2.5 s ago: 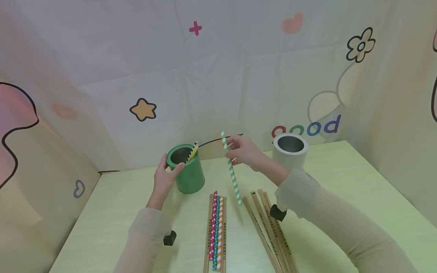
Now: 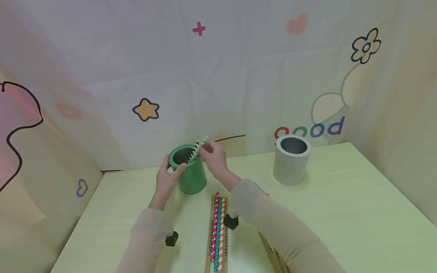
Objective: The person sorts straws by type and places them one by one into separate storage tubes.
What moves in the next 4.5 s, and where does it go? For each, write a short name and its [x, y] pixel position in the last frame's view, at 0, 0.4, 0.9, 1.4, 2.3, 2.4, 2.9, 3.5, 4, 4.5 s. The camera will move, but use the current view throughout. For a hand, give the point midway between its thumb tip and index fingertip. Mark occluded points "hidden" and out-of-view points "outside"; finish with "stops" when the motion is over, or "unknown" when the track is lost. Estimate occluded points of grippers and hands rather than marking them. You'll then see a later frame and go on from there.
brown paper-wrapped straw: [226, 237] [226, 237] [226, 237] [226, 237] [226, 237] [226, 237] [226, 237] [230, 238] [234, 239] [239, 240]
right hand: [202, 146] [202, 150] [207, 152] [211, 161] [219, 187] [218, 190] [213, 201] [216, 207] [222, 210] [225, 210]

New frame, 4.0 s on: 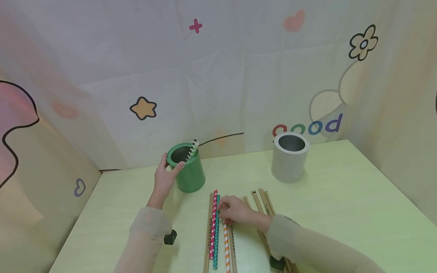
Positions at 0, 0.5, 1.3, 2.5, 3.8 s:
orange and white striped straw: [226, 236] [228, 236] [218, 234] [225, 236] [235, 232]
brown paper-wrapped straw: [232, 237] [237, 238] [246, 236] stops

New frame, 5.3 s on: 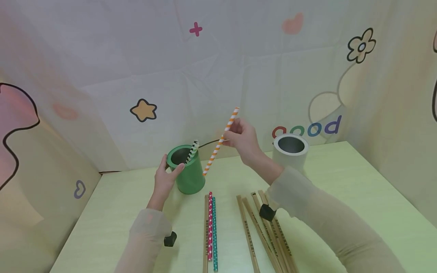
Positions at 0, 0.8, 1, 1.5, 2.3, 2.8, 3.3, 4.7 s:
orange and white striped straw: [222, 140] [207, 138] [203, 141] [199, 146] [195, 153] [192, 155] stops
right hand: [227, 132] [214, 132] [211, 135] [205, 142] [198, 153] [202, 154] [207, 156] [215, 188]

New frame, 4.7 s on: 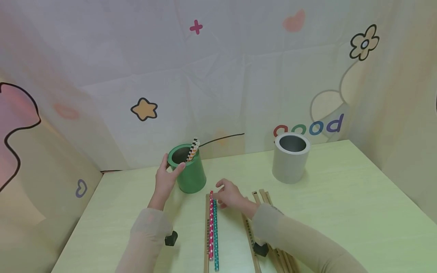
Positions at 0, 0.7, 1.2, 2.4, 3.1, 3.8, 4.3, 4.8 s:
teal dotted straw: [216, 233] [216, 232] [219, 235] [238, 235] [242, 230] [236, 203] [228, 183] [219, 161]
right hand: [216, 187] [216, 197] [218, 202] [225, 208] [226, 201] [224, 172] [221, 152] [222, 134]

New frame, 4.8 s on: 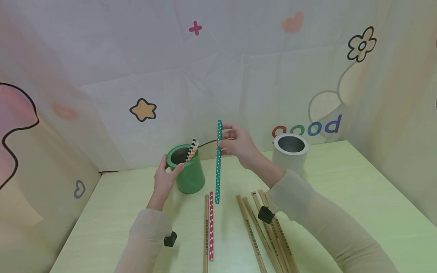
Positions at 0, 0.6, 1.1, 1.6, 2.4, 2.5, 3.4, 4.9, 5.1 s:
teal dotted straw: [218, 162] [214, 139] [212, 131] [209, 136] [200, 145] [198, 147] [194, 153] stops
right hand: [221, 135] [222, 121] [223, 117] [220, 125] [206, 139] [204, 141] [204, 150] [214, 183] [214, 186]

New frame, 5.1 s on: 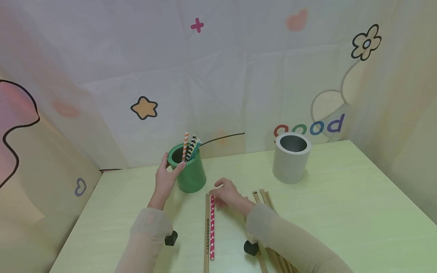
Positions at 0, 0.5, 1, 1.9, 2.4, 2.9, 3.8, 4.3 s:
pink straw with white spots: [212, 225] [212, 225] [212, 225] [223, 229] [229, 228] [230, 221] [224, 179] [219, 155]
right hand: [215, 185] [215, 191] [214, 196] [219, 205] [223, 205] [224, 197] [222, 161] [220, 140]

